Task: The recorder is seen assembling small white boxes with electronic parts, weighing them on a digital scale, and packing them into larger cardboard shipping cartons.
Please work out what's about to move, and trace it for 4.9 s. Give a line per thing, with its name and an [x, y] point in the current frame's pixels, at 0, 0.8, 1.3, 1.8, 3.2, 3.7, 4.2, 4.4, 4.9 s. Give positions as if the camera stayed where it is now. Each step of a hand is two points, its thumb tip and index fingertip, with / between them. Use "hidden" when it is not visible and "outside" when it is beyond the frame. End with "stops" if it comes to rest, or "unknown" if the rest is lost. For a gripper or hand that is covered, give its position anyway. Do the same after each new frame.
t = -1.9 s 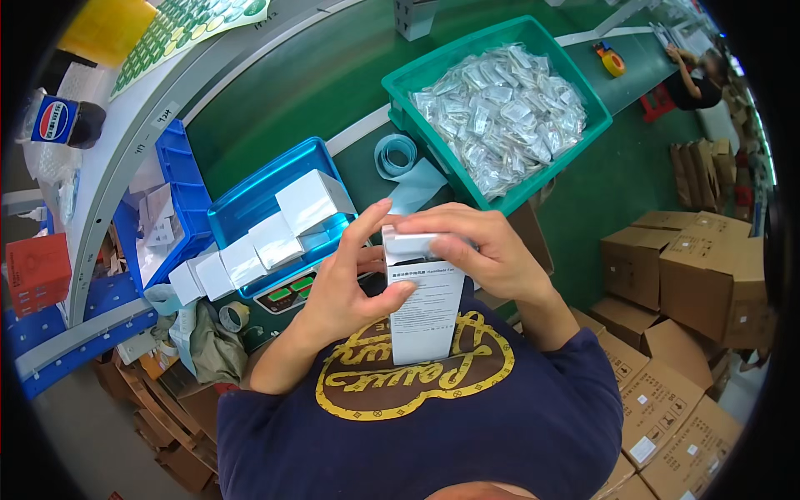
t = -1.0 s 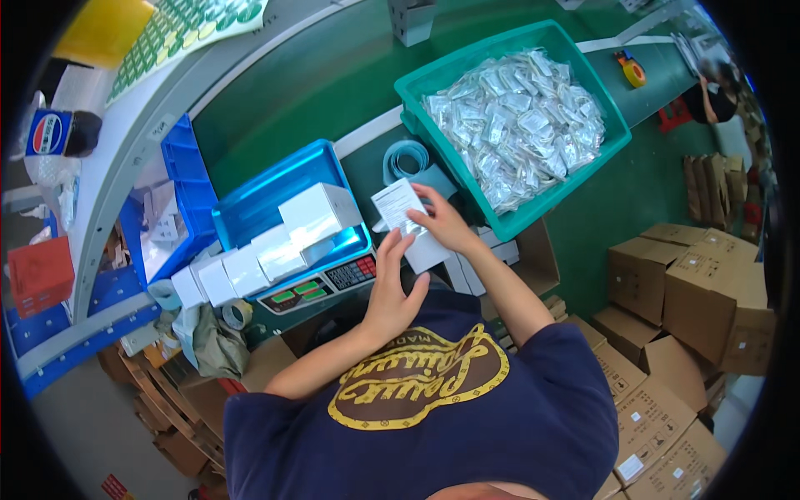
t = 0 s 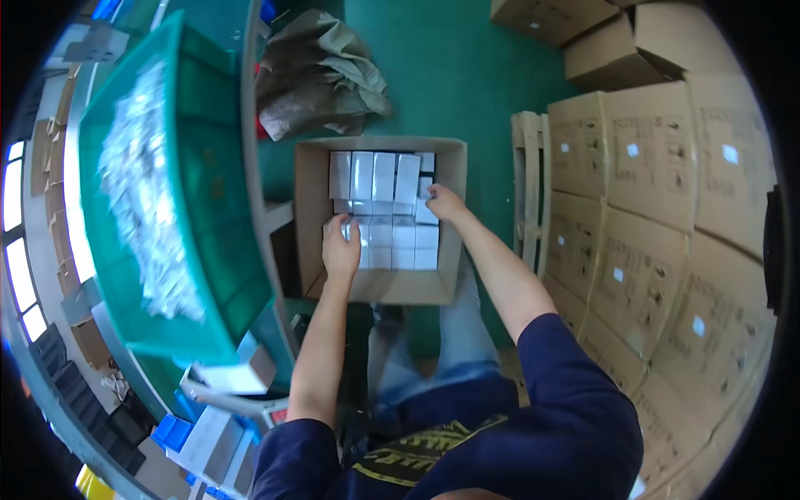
row of five white product boxes: [231, 456] [231, 456] [231, 456] [231, 456] [231, 456] [231, 456] [231, 456] [231, 456] [252, 456]
small white product box: [426, 200] [408, 159] [408, 159] [408, 159] [408, 159] hidden hidden hidden hidden
left hand: [356, 225]/[347, 216] [383, 195]/[382, 173] [375, 218]/[375, 208] [374, 182]/[370, 179] [345, 202]/[338, 196] [386, 244]/[375, 227] outside outside [249, 489]/[270, 468]
right hand: [425, 203]/[426, 190] [388, 170]/[397, 171] [381, 202]/[383, 200] [386, 160]/[385, 157] [370, 185]/[377, 190] [398, 185]/[398, 183] [281, 414]/[285, 402] [201, 430]/[209, 415] [184, 405]/[206, 388]

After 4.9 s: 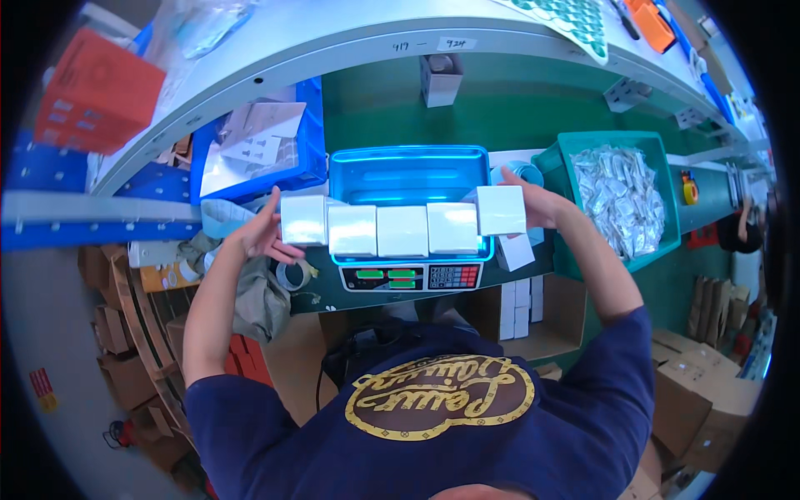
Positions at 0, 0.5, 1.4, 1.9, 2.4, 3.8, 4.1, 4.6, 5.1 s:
small white product box: [515, 249] [515, 249] [515, 249] [515, 249] [515, 249] [515, 249] [515, 249] [515, 249] [508, 220]
row of five white product boxes: [402, 230] [411, 245] [518, 350] [544, 322] [531, 305] [521, 295] [524, 296] [540, 301] hidden
left hand: [277, 190]/[305, 220] [317, 195]/[338, 224] [457, 272]/[453, 266] [536, 266]/[534, 276] [528, 254]/[525, 266] [536, 278]/[529, 269] [534, 286]/[529, 280] [523, 336]/[533, 328] [400, 208]/[386, 178]
right hand: [500, 177]/[489, 195] [506, 216]/[482, 238] [575, 392]/[559, 371] [567, 356]/[554, 346] [553, 341]/[542, 332] [535, 304]/[528, 305] [532, 312]/[524, 317] [534, 321]/[525, 323] [499, 252]/[518, 211]

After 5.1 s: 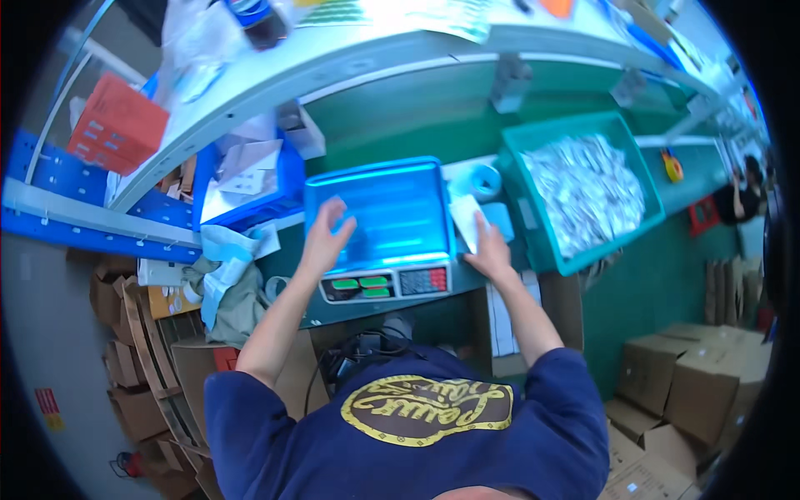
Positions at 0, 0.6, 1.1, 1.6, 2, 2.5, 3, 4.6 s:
small white product box: [470, 224] [348, 193] [361, 203] stops
small white product box: [304, 131] [306, 120] [385, 128] [357, 137] [293, 179] [339, 294] [336, 305] [328, 214]
small clear packet with cable: hidden hidden [569, 184] [371, 136] [314, 183] hidden hidden hidden
left hand: [354, 224]/[340, 199] [316, 133]/[303, 112] [367, 176]/[381, 131] [386, 191]/[342, 128] [348, 222]/[262, 176] [360, 312]/[339, 254] [356, 311]/[321, 245] [339, 174]/[318, 139]
right hand: [469, 257]/[480, 213] [355, 221]/[368, 182] [559, 188]/[565, 178] [379, 158]/[372, 139] [347, 242]/[335, 183] [351, 297]/[346, 249] [354, 288]/[329, 267] [510, 159]/[503, 147]

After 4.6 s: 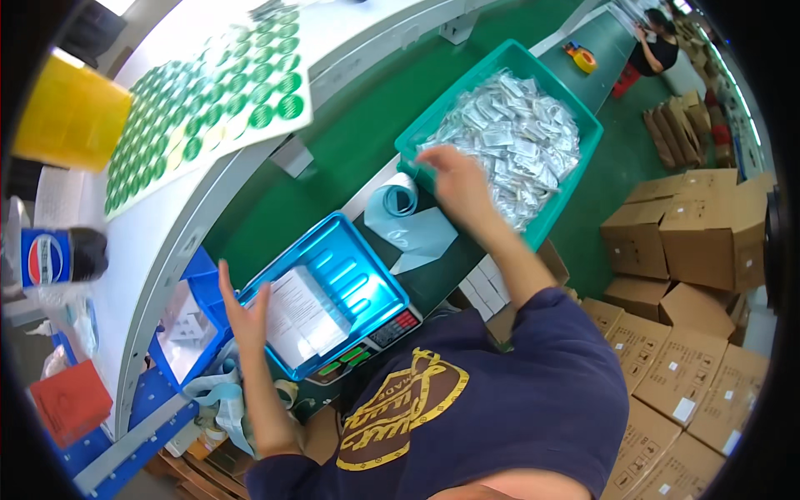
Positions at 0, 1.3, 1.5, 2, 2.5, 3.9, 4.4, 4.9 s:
small white product box: [292, 156] [312, 386] [331, 415] [337, 420] [347, 403] [341, 284] stops
small white product box: [459, 27] [459, 27] [459, 27] [459, 27] [459, 27] [459, 27] [440, 48] [383, 132]
small clear packet with cable: [431, 152] [306, 370] hidden hidden hidden hidden hidden hidden
small clear packet with cable: hidden hidden hidden hidden hidden hidden [527, 134] [387, 135]
left hand: [267, 277]/[227, 251] [337, 388]/[258, 364] [358, 416]/[299, 393] [350, 418]/[297, 381] [337, 393]/[301, 364] [349, 143]/[322, 109] [423, 76]/[401, 48] [379, 189]/[324, 136]
right hand: [435, 171]/[422, 160] [340, 402]/[302, 363] [343, 417]/[312, 400] [338, 413]/[312, 405] [344, 391]/[323, 365] [510, 163]/[505, 133] [522, 139]/[528, 127] [394, 191]/[399, 152]

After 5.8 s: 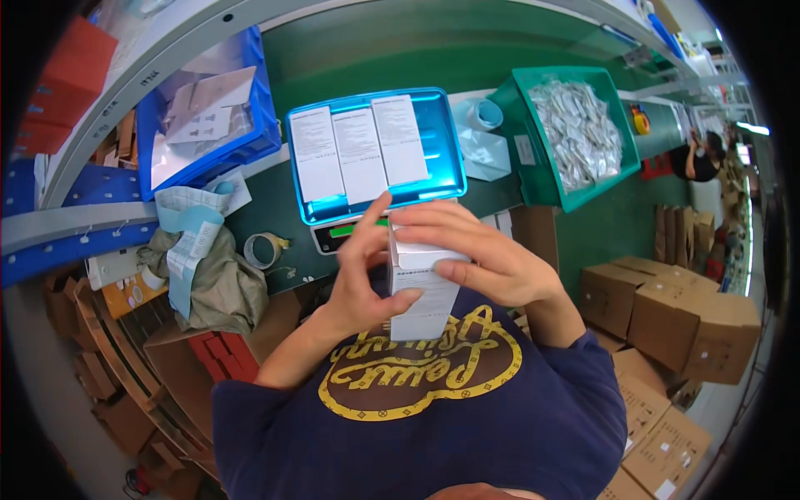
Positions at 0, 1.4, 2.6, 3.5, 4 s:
small white product box: [421, 285] [381, 137] [571, 397] hidden hidden
roll of labels on blue backing: [484, 115] [455, 118] [600, 377] [620, 401] [595, 416]
left hand: [421, 287]/[404, 218] [424, 166]/[426, 145] [604, 383]/[626, 354] [638, 400]/[634, 394] [597, 413]/[598, 413]
right hand: [440, 269]/[406, 240] [477, 134]/[476, 129] [619, 392]/[610, 389] [631, 418]/[628, 408] [591, 444]/[589, 429]

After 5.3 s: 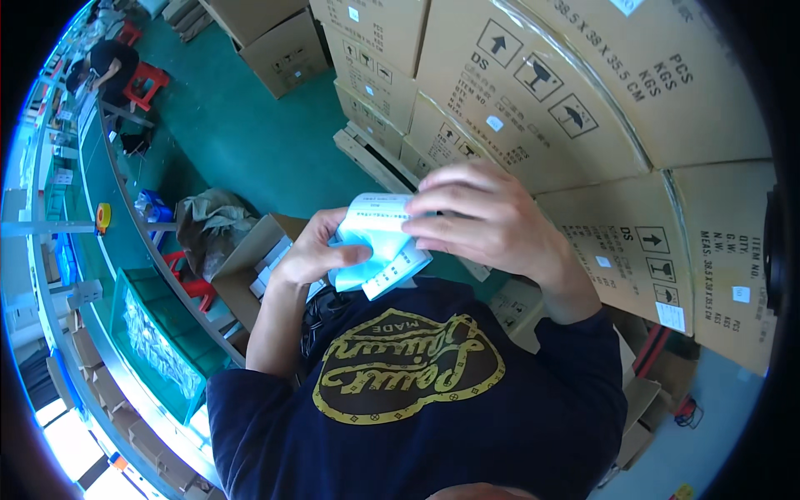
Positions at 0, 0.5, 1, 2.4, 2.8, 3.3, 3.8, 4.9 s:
roll of labels on blue backing: [379, 227] [335, 195] [318, 179] [326, 58] [346, 45] [320, 70] [302, 123] [492, 184]
white printed label: [381, 215] [339, 183] [337, 172] [342, 68] [353, 62] [401, 86] [451, 174] [587, 193]
left hand: [365, 256]/[384, 222] [326, 223]/[348, 195] [319, 216]/[334, 187] [329, 90]/[337, 75] [337, 76]/[345, 65] [328, 79]/[332, 78] [319, 121]/[325, 118] [515, 195]/[496, 196]
right hand: [426, 243]/[415, 224] [369, 202]/[368, 186] [372, 172]/[374, 158] [355, 76]/[371, 46] [361, 64]/[379, 52] [416, 82]/[427, 75] [456, 181]/[467, 181] [593, 198]/[603, 199]

